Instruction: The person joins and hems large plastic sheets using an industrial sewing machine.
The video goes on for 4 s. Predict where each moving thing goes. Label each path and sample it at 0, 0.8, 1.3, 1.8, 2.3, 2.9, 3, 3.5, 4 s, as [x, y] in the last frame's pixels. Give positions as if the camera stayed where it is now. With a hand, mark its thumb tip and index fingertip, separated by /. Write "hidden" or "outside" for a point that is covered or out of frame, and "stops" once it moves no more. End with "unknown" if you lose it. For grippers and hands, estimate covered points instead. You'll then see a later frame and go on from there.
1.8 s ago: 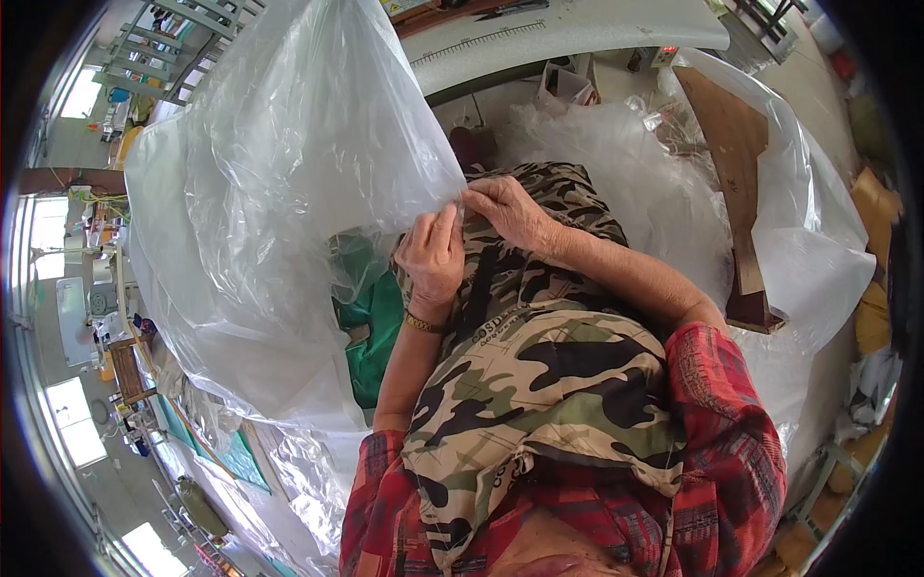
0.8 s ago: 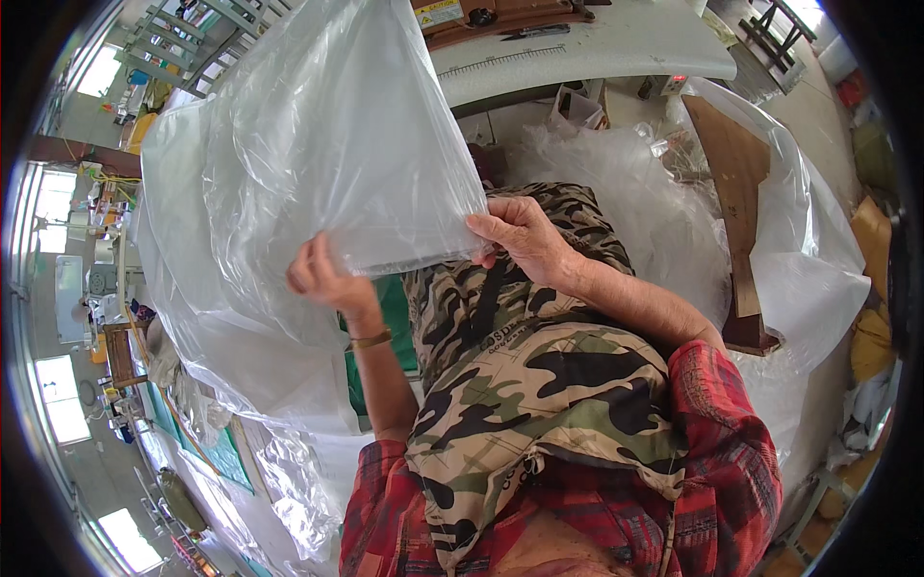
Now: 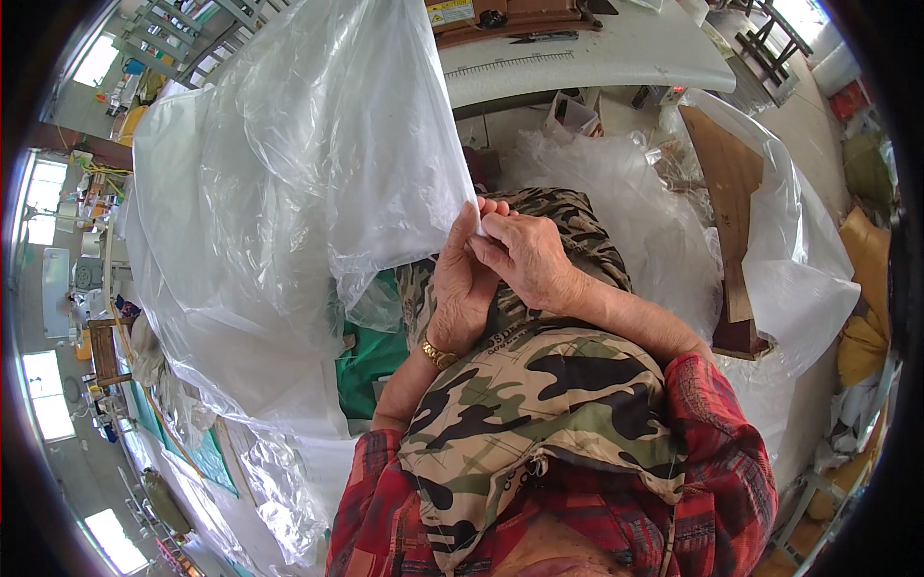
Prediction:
large translucent plastic sheet: [310, 159] [307, 171] [307, 174] [295, 144] [298, 126] [285, 110] [279, 108] [262, 103] [254, 96]
left hand: [460, 212]/[480, 200] [468, 226]/[455, 203] [532, 301]/[534, 272] [460, 243]/[466, 229] [462, 222]/[469, 217] [438, 101]/[443, 96] [431, 78]/[436, 74] [412, 16]/[411, 15] [408, 17]/[406, 10]
right hand: [477, 244]/[495, 244] [492, 247]/[510, 235] [458, 212]/[472, 225] [445, 178]/[462, 193] [415, 27]/[436, 41] [418, 29]/[432, 40] [418, 27]/[432, 38] [429, 16]/outside [428, 20]/[420, 5]

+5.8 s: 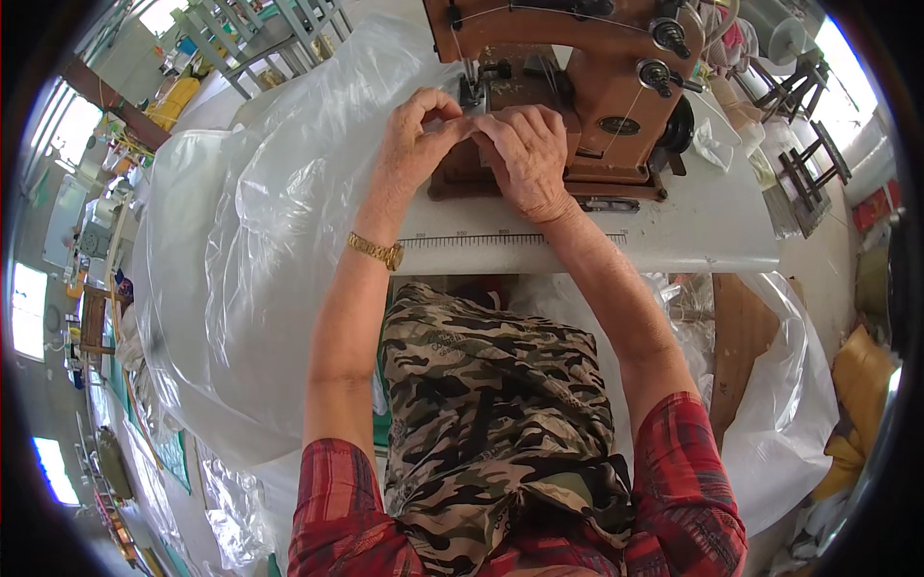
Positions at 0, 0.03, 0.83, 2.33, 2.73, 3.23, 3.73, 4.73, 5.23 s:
large translucent plastic sheet: [282, 195] [280, 198] [274, 206] [279, 202] [285, 196] [281, 199] [283, 203] [278, 221] [276, 225]
left hand: [464, 126]/[456, 120] [465, 126]/[457, 119] [457, 134]/[451, 124] [455, 113]/[447, 120] [454, 103]/[449, 112] [452, 96]/[447, 108] [452, 95]/[446, 101] [347, 166]/[318, 162] [348, 164]/[329, 166]
right hand: [479, 139]/[480, 126] [479, 138]/[479, 125] [484, 132]/[487, 123] [480, 139]/[487, 124] [469, 142]/[485, 116] [465, 142]/[487, 110] [466, 144]/[487, 113] [466, 147]/[487, 118] outside

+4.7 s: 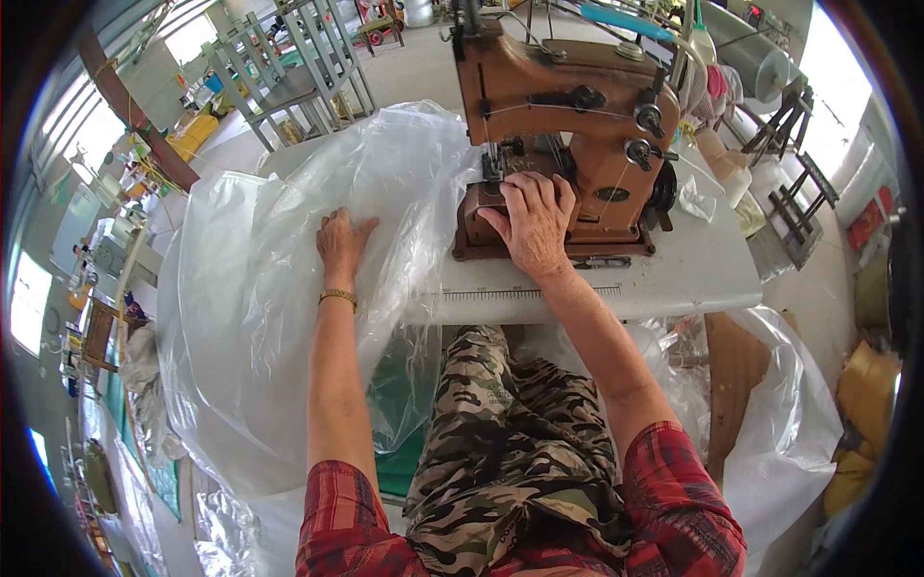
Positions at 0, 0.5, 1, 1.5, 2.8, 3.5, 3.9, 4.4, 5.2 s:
large translucent plastic sheet: [310, 267] [321, 267] [331, 268] [333, 266] [301, 250] [299, 253] [284, 256] [320, 286] [320, 286]
left hand: [376, 223]/[348, 217] [377, 221]/[359, 221] [369, 219]/[354, 225] [375, 211]/[359, 219] [393, 167]/[380, 148] [465, 148]/[454, 145] [436, 172]/[426, 173] [475, 302]/[477, 274] [508, 432]/[512, 420]
right hand: [487, 212]/[506, 188] [437, 4]/outside outside [450, 51]/[458, 29] [484, 266]/[494, 266] [477, 271]/[488, 272] [476, 271]/[486, 273] [482, 270]/[494, 272] [484, 259]/[492, 260]

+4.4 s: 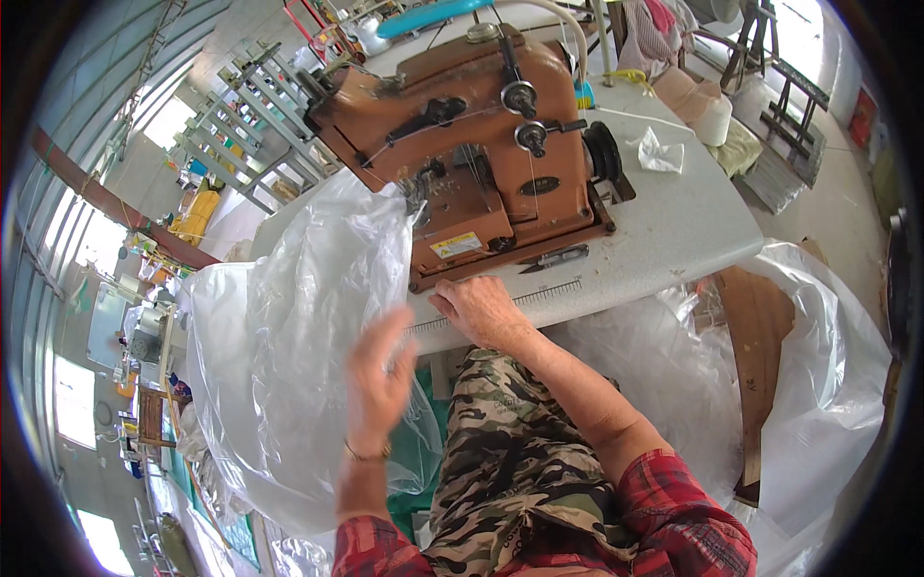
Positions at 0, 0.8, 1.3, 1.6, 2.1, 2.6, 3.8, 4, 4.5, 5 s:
left hand: [413, 343]/[407, 317] [528, 438]/[530, 426] [505, 413]/[493, 384] [499, 400]/[478, 373] [496, 400]/[476, 371] [496, 399]/[476, 372] [511, 388]/[489, 363] stops
right hand: [434, 301]/[450, 298] [432, 291]/[444, 288] [434, 289]/[447, 288] [427, 293]/[443, 292] [428, 291]/[444, 288] [428, 289]/[443, 288] [434, 284]/[447, 274] [435, 283]/[450, 272] [436, 286]/[451, 274] [433, 288]/[447, 279]

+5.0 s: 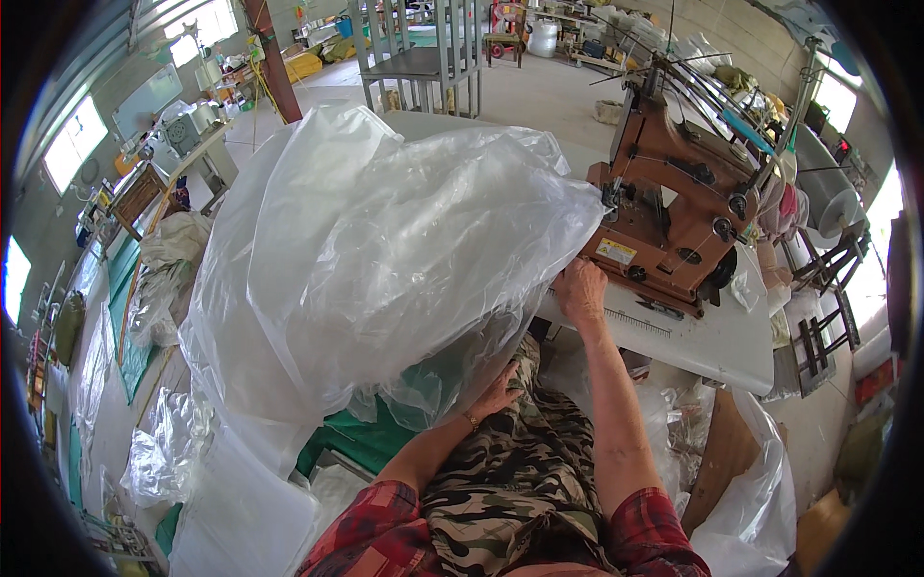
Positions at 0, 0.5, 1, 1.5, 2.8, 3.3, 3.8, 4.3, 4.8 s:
large translucent plastic sheet: [397, 260] [397, 260] [405, 255] [401, 254] [436, 253] [422, 265] [421, 263] [414, 264] [418, 272]
left hand: [521, 392]/[514, 362] [505, 382]/[501, 355] [446, 463]/[468, 432] [416, 240]/[419, 216] [495, 316]/[506, 273] [499, 351]/[507, 330] [437, 377]/[437, 371] [506, 446]/[510, 415] [521, 370]/[520, 368]
right hand: [557, 271]/[568, 273] [536, 259]/[530, 254] [407, 394]/[400, 395] [485, 298]/[469, 307] [492, 377]/[480, 385] [493, 385]/[484, 387] [494, 385]/[483, 392] [490, 389]/[479, 391] [500, 409]/[508, 414]

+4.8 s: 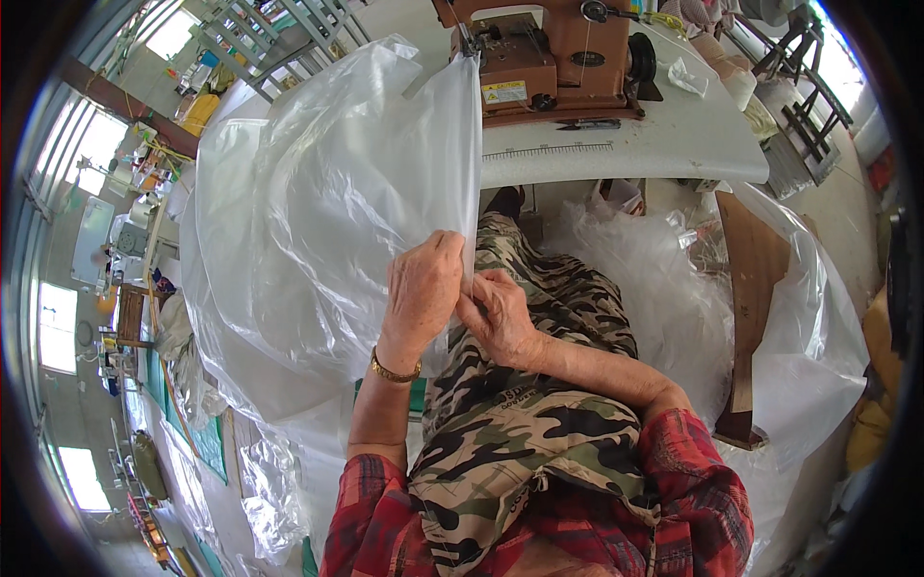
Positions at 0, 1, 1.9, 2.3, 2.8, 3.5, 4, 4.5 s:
left hand: [455, 252]/[454, 251] [456, 270]/[452, 237] [492, 255]/[495, 236] [494, 250]/[498, 233] [495, 249]/[500, 232] [501, 251]/[502, 234] [502, 252]/[505, 232] [497, 210]/[503, 192]
right hand: [456, 299]/[468, 301] [482, 242]/[491, 249] [458, 120]/[492, 123] [470, 110]/[488, 122] [470, 108]/[484, 80] [437, 30]/outside [461, 29]/[478, 25] [485, 126]/[504, 138]

